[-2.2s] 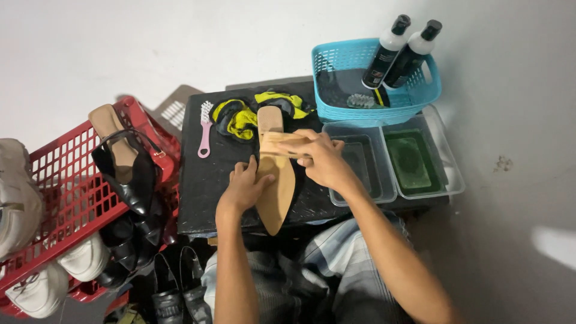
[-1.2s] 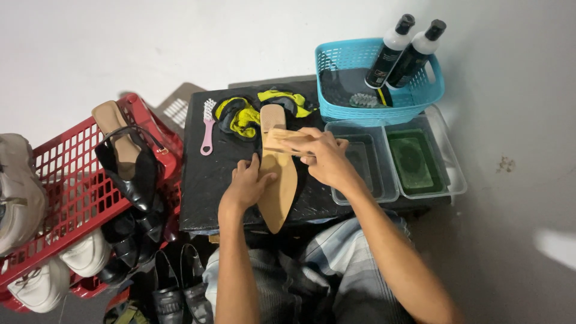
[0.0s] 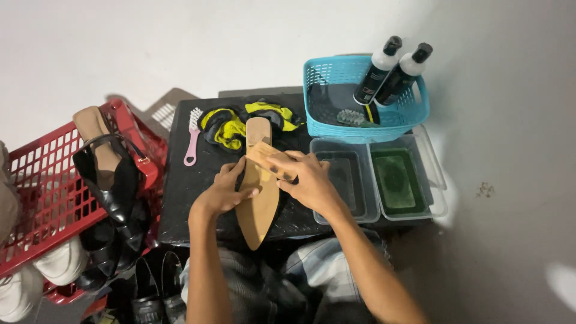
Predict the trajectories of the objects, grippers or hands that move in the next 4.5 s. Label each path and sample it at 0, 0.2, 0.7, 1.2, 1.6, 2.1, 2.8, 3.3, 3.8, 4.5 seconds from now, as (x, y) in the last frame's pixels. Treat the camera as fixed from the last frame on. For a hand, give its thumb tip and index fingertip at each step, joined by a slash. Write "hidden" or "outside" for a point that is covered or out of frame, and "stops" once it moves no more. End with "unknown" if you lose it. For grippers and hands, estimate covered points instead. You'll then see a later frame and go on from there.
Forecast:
right hand: (277, 183)/(269, 156) (280, 188)/(267, 159) (283, 176)/(273, 152) (280, 177)/(270, 156) (282, 177)/(269, 157) (286, 175)/(274, 159) (283, 173)/(273, 154) (285, 171)/(275, 156) (281, 175)/(274, 160) (282, 175)/(270, 161)

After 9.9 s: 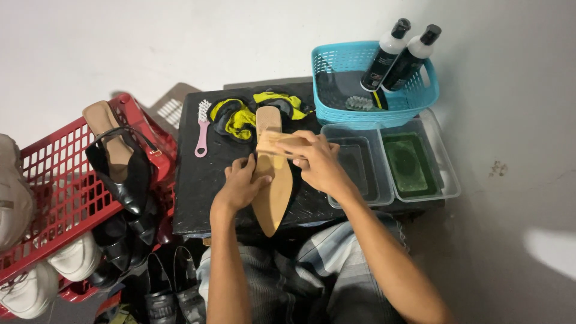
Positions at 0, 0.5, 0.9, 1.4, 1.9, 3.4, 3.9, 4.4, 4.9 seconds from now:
right hand: (293, 158)/(282, 147) (288, 160)/(278, 148) (291, 160)/(279, 146) (291, 161)/(276, 147) (289, 160)/(281, 150) (289, 154)/(277, 144) (290, 157)/(279, 147) (285, 160)/(270, 148) (290, 157)/(278, 145)

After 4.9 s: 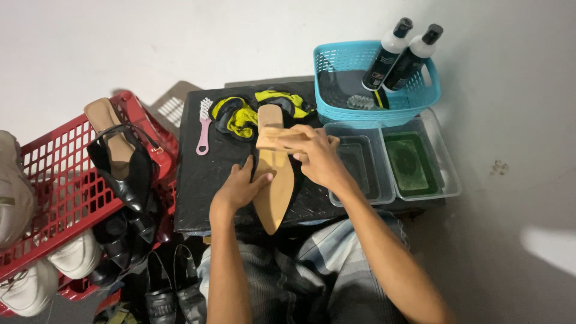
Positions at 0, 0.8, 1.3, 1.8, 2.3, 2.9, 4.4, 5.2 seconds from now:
right hand: (292, 156)/(281, 143) (299, 158)/(286, 142) (291, 156)/(288, 145) (303, 158)/(287, 139) (303, 157)/(291, 134) (304, 155)/(285, 137) (308, 156)/(289, 140) (307, 157)/(290, 131)

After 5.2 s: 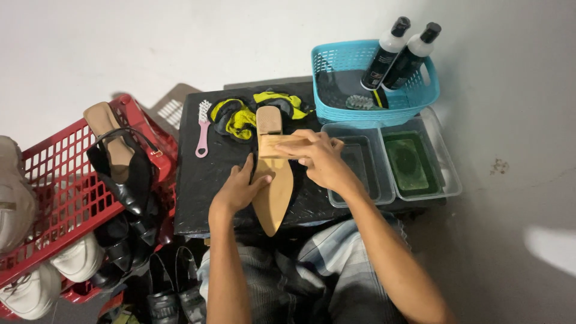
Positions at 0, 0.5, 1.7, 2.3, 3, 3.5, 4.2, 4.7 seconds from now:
right hand: (304, 158)/(287, 132) (296, 161)/(292, 140) (300, 156)/(284, 138) (295, 156)/(293, 141) (290, 162)/(290, 130) (299, 162)/(283, 139) (297, 166)/(282, 150) (305, 162)/(282, 142)

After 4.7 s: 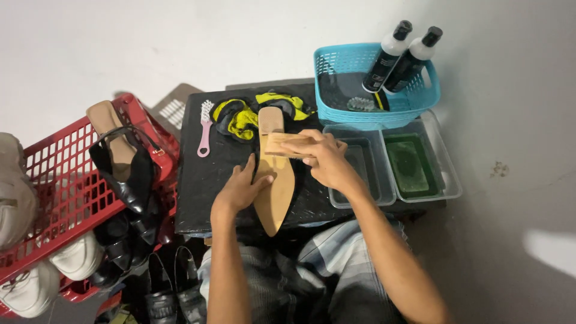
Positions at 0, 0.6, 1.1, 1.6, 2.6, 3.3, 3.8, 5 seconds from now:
right hand: (308, 162)/(284, 142) (305, 162)/(283, 144) (303, 160)/(286, 144) (301, 160)/(284, 148) (304, 161)/(289, 138) (301, 161)/(281, 145) (295, 160)/(286, 135) (283, 163)/(279, 147)

